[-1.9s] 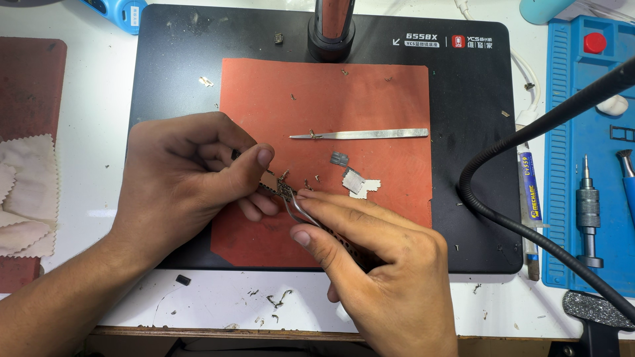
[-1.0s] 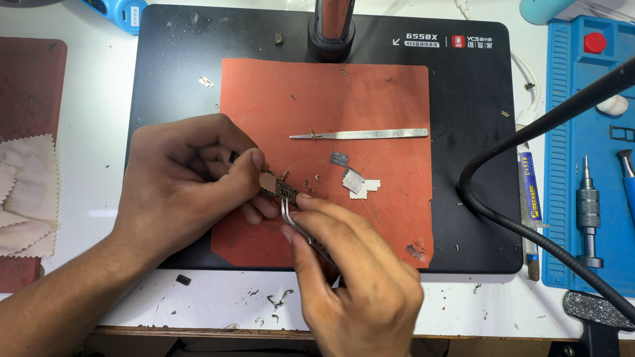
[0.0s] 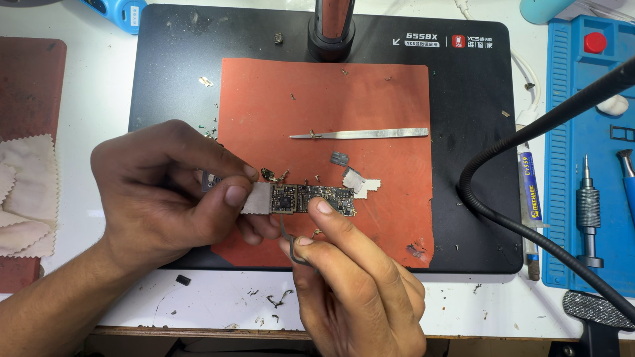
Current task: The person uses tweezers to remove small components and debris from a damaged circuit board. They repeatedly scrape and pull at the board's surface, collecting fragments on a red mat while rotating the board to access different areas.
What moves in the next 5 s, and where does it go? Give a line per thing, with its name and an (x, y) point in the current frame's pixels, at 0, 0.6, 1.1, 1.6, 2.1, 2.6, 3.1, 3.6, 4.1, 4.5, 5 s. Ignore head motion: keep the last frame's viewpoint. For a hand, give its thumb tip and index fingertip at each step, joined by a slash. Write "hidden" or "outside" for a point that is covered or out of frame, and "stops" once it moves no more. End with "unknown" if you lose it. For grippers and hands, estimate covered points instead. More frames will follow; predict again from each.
narrow phone circuit board: (281, 198) (283, 174) (280, 167) (280, 169) (286, 163) (311, 178) (313, 178) (312, 192) (312, 199) (306, 204) (305, 205)
curved tweezers with perforated handle: (302, 260) (318, 231) (313, 226) (313, 226) (320, 235) (365, 237) (359, 221) (334, 236) (333, 232) (335, 238) (336, 240)
left hand: (240, 175)/(236, 180) (262, 158)/(259, 165) (260, 148)/(262, 156) (259, 146)/(262, 154) (255, 151)/(257, 142) (274, 180)/(268, 161) (284, 201)/(271, 157) (280, 210)/(275, 166) (280, 219)/(274, 175) stops
right hand: (294, 246)/(311, 239) (294, 210)/(312, 208) (289, 201)/(308, 207) (287, 200)/(309, 211) (294, 219)/(317, 215) (339, 227)/(362, 199) (348, 225)/(357, 195) (334, 235)/(341, 216) (335, 237)/(341, 215) (338, 244)/(344, 218) (334, 243)/(346, 217)

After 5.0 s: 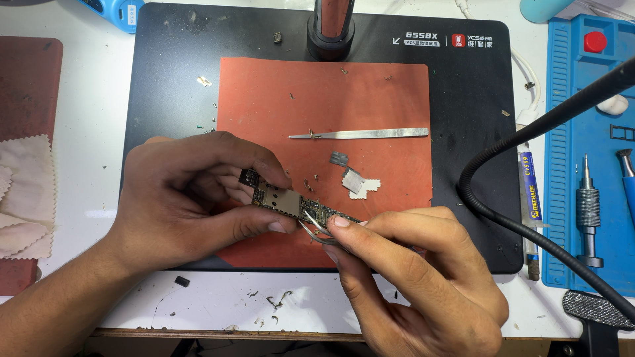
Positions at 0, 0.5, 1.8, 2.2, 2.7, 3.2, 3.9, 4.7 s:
narrow phone circuit board: (303, 207) (303, 207) (310, 205) (305, 206) (300, 203) (301, 202) (299, 200) (298, 196)
curved tweezers with perforated handle: (334, 243) (331, 245) (312, 238) (332, 255) (344, 255) (346, 253) (357, 229) (361, 234)
left hand: (278, 218)/(273, 178) (276, 221)/(270, 180) (268, 219)/(259, 187) (269, 210)/(261, 181) (263, 189)/(265, 177) (263, 188)/(266, 175) (277, 181)/(278, 179) (284, 203)/(282, 186)
right hand: (333, 245)/(344, 220) (331, 250)/(337, 227) (313, 238)/(322, 230) (313, 258)/(327, 233) (317, 256)/(327, 228) (317, 253)/(327, 225) (326, 230)/(336, 201) (322, 227)/(329, 209)

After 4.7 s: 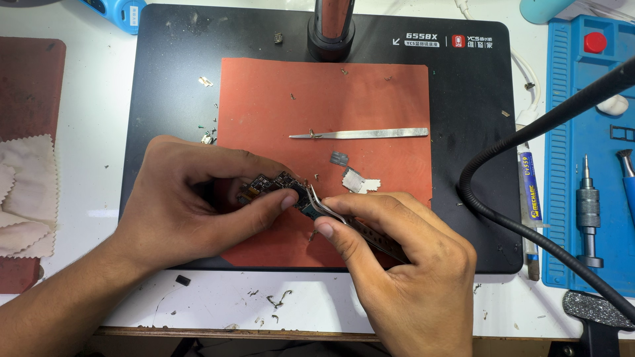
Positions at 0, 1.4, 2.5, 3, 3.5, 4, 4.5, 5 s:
narrow phone circuit board: (299, 193) (301, 198) (300, 201) (303, 208) (310, 220) (312, 215) (313, 218) (319, 226)
curved tweezers with perforated handle: (361, 231) (362, 233) (365, 246) (365, 248) (373, 259) (358, 257) (375, 263) (378, 269)
left hand: (285, 201)/(284, 184) (285, 203)/(290, 186) (282, 200)/(295, 189) (276, 201)/(297, 193) (283, 216)/(302, 206) (268, 201)/(302, 195) (279, 203)/(305, 201) (294, 228)/(313, 220)
right hand: (323, 225)/(330, 207) (328, 230)/(337, 215) (330, 243)/(335, 224) (334, 245)/(338, 229) (343, 260)/(349, 248) (324, 233)/(344, 228) (339, 260)/(348, 247) (343, 270)/(352, 254)

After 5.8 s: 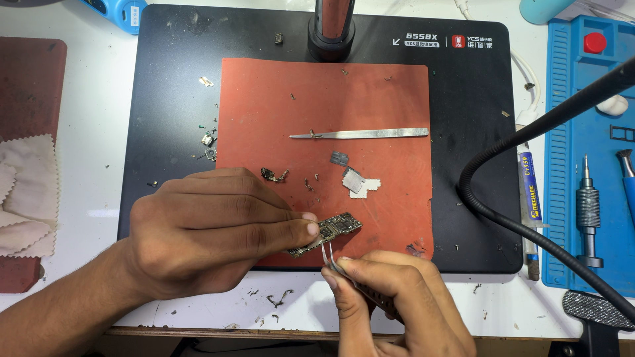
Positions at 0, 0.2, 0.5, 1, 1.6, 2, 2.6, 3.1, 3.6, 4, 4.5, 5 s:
narrow phone circuit board: (320, 234) (321, 234) (321, 230) (333, 245) (329, 264) (330, 269) (328, 258) (324, 246) (325, 264) (326, 267) (326, 271) (322, 280)
curved tweezers with perforated handle: (361, 288) (350, 284) (335, 277) (386, 303) (357, 307) (344, 313) (338, 307) (322, 285) (342, 312) (352, 304) (349, 304) (343, 316)
left hand: (299, 232)/(314, 227) (293, 225)/(311, 224) (286, 226)/(309, 216) (289, 285)/(310, 245) (292, 293)/(295, 273) (285, 298)/(299, 301) (290, 294)/(297, 277) (278, 286)/(292, 250) (280, 301)/(287, 274) (292, 257)/(295, 242) (288, 251)/(297, 245) (290, 272)/(301, 261)
right hand: (334, 272)/(348, 265) (330, 274)/(345, 268) (331, 285)/(340, 273) (355, 286)/(379, 273) (353, 318)/(364, 285) (336, 319)/(352, 291) (332, 298)/(345, 294) (317, 273)/(333, 285) (337, 321)/(354, 283) (343, 312)/(363, 287) (342, 312)/(361, 289) (348, 333)/(353, 307)

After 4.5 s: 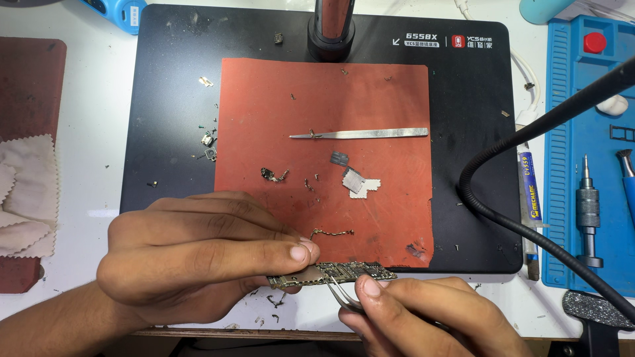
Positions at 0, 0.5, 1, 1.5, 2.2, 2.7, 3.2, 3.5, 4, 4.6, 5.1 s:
narrow phone circuit board: (330, 273) (326, 282) (329, 296) (333, 295) (341, 284) (339, 244) (327, 247) (329, 249) (335, 251) (336, 243) (338, 243)
curved tweezers with perforated handle: (352, 305) (346, 318) (344, 336) (345, 342) (360, 323) (353, 286) (326, 292) (333, 300) (348, 292) (352, 323) (353, 287)
left hand: (291, 252)/(301, 247) (294, 274)/(305, 263) (284, 317)/(296, 293) (294, 328)/(290, 312) (291, 331)/(298, 305) (314, 269)/(320, 221) (313, 275)/(307, 240) (308, 282)/(306, 235) (307, 283)/(302, 244) (308, 265)/(309, 237) (312, 265)/(313, 232)
right hand: (345, 314)/(365, 291) (351, 335)/(357, 309) (349, 340)/(354, 317) (360, 352)/(360, 326) (367, 340)/(371, 324) (334, 284)/(359, 273) (322, 285)/(339, 279) (323, 296)/(344, 284) (345, 296)/(362, 278) (343, 320)/(362, 301) (348, 293)/(360, 265)

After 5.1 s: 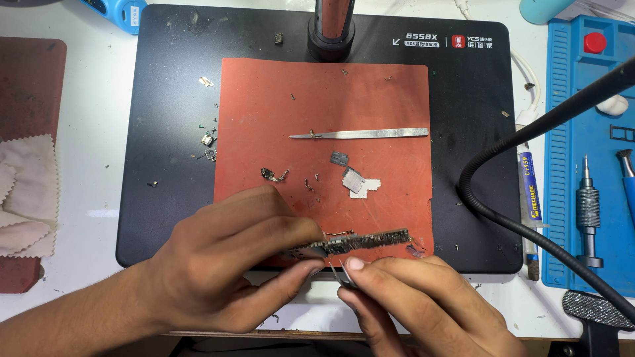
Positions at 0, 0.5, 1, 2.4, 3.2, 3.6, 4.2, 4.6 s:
narrow phone circuit board: (337, 244) (318, 232) (307, 234) (317, 215) (303, 217) (302, 219) (331, 210) (330, 215)
curved tweezers with perforated handle: (352, 288) (383, 264) (347, 254) (357, 248) (356, 250) (355, 254) (366, 281) (340, 274)
left hand: (312, 266)/(312, 233) (292, 227)/(317, 239) (274, 197)/(290, 205) (296, 227)/(304, 207) (300, 228)/(303, 203) (296, 229)/(301, 200) (312, 260)/(313, 239) (309, 250)/(309, 241)
right hand: (348, 294)/(360, 265) (336, 265)/(340, 236) (333, 254)/(343, 219) (341, 249)/(358, 223) (334, 249)/(350, 222) (334, 247)/(350, 221) (336, 276)/(346, 250) (338, 278)/(350, 260)

